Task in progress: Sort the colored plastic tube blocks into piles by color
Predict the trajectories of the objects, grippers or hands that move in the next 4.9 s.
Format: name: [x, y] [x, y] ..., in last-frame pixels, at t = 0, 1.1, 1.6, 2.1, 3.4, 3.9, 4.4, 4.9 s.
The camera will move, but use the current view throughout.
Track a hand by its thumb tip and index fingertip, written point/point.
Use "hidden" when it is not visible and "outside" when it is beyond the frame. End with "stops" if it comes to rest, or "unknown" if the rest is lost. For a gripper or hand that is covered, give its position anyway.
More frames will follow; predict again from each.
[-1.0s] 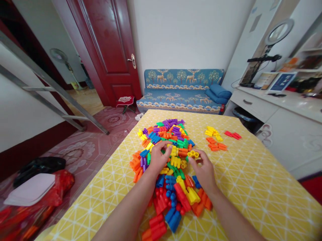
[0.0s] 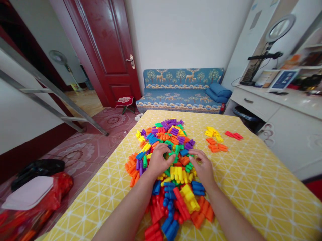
blue tube block: [184, 153] [184, 153] [184, 159] [182, 160] [243, 146] stops
right hand: [191, 157]/[188, 153] [187, 160]/[185, 152] [185, 161]/[184, 157] [183, 162]/[181, 157] [236, 153]/[241, 152] [234, 153]/[238, 152] [190, 168]/[184, 156] [189, 172]/[183, 156]

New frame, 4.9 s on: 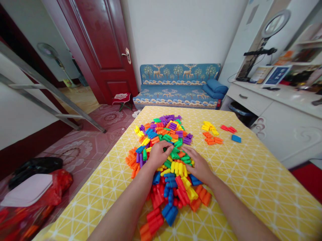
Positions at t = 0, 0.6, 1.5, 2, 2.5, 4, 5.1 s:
green tube block: hidden [187, 154] [196, 150] [218, 152] [219, 157] hidden [218, 160]
green tube block: hidden hidden [165, 146] [164, 147] [164, 146] [167, 147] [183, 153]
left hand: [173, 146]/[174, 148] [180, 157]/[180, 151] [172, 145]/[173, 145] [171, 145]/[173, 145] [171, 145]/[172, 145] [170, 148]/[176, 146] [177, 149]/[179, 146]
right hand: [187, 163]/[181, 149] [183, 161]/[183, 149] [195, 152]/[193, 146] [220, 149]/[220, 149] [217, 153]/[217, 153] [196, 152]/[194, 150] [184, 155]/[184, 149]

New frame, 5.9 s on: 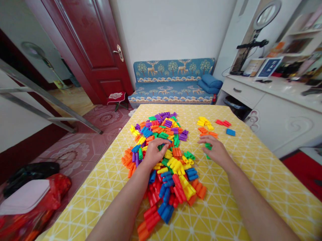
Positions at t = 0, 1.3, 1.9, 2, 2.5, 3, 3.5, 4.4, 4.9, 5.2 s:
green tube block: [208, 156] [208, 156] [208, 156] [208, 156] [208, 156] [208, 156] [208, 156] [213, 162] [215, 163] [217, 164]
green tube block: [208, 146] [210, 146] [210, 146] [210, 146] [210, 146] [210, 146] [210, 146] [213, 154] stops
green tube block: [189, 156] [220, 149] [222, 151] stops
orange tube block: [177, 152] [178, 152] [179, 152] [178, 152] [178, 151] [184, 147] [207, 128] [203, 130] stops
left hand: [168, 145]/[171, 144] [175, 152]/[177, 149] [174, 151]/[176, 151] [174, 151]/[175, 151] [176, 155]/[177, 149] [174, 150]/[174, 150] stops
right hand: [203, 148]/[198, 144] [225, 153]/[218, 146] [187, 154]/[181, 149] [181, 157]/[176, 149] [179, 153]/[179, 148] [185, 148]/[184, 145] [209, 128]/[210, 127] [206, 155]/[206, 151] [189, 154]/[186, 149] [180, 157]/[172, 148]

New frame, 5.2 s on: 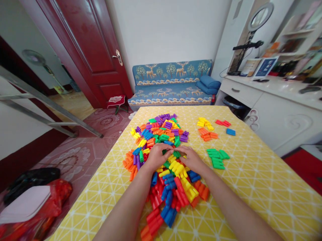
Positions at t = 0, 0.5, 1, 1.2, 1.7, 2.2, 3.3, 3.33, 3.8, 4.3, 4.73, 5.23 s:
green tube block: [177, 154] [176, 153] [175, 152] [176, 153] [227, 136] [220, 138] stops
yellow tube block: hidden hidden hidden hidden [176, 164] [176, 164] [180, 151] [180, 151] [213, 123] [195, 118] [202, 121] [201, 121]
left hand: [173, 151]/[175, 151] [176, 155]/[178, 151] [175, 158]/[179, 149] [176, 155]/[178, 149] [175, 154]/[178, 151] stops
right hand: [181, 158]/[173, 150] [180, 152]/[176, 151] [177, 156]/[176, 153] [176, 157]/[175, 153] [229, 136]/[231, 135] [226, 139]/[225, 136] [179, 154]/[179, 149] [179, 154]/[179, 149] [210, 123]/[214, 122] [194, 119]/[197, 116] [203, 124]/[208, 118] [199, 126]/[203, 120]

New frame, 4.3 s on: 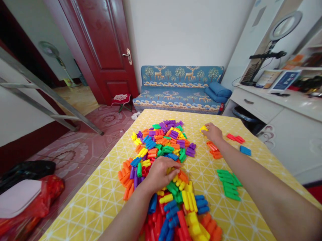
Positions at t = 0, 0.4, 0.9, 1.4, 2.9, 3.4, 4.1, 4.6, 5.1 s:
yellow tube block: [204, 129] [211, 133] [210, 133] [209, 129] [213, 134] stops
purple tube block: [191, 150] [191, 150] [191, 150] [191, 150] [198, 173] [191, 175] stops
left hand: [180, 171]/[183, 169] [180, 171]/[183, 170] [180, 171]/[183, 169] [179, 171]/[182, 169] [182, 174]/[184, 170] [184, 181]/[186, 166] [183, 177]/[186, 168] [182, 173]/[186, 167] [179, 174]/[184, 165]
right hand: [203, 130]/[206, 127] [213, 137]/[219, 130] [207, 138]/[213, 132] [207, 134]/[214, 128] [191, 177]/[192, 166] [185, 181]/[185, 167] [185, 180]/[184, 166] stops

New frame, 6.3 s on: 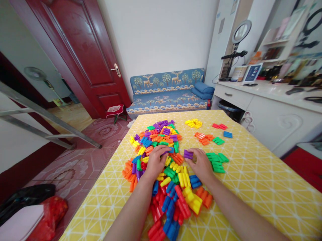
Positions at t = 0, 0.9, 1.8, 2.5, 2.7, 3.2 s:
purple tube block: [189, 155] [190, 156] [237, 151] [237, 154] stops
purple tube block: [174, 138] [174, 138] [174, 138] [172, 140] [175, 143] [236, 156]
right hand: [187, 158]/[187, 151] [189, 158]/[189, 153] [235, 148]/[239, 146] [174, 143]/[170, 137] [176, 142]/[174, 144] [237, 149]/[233, 148]

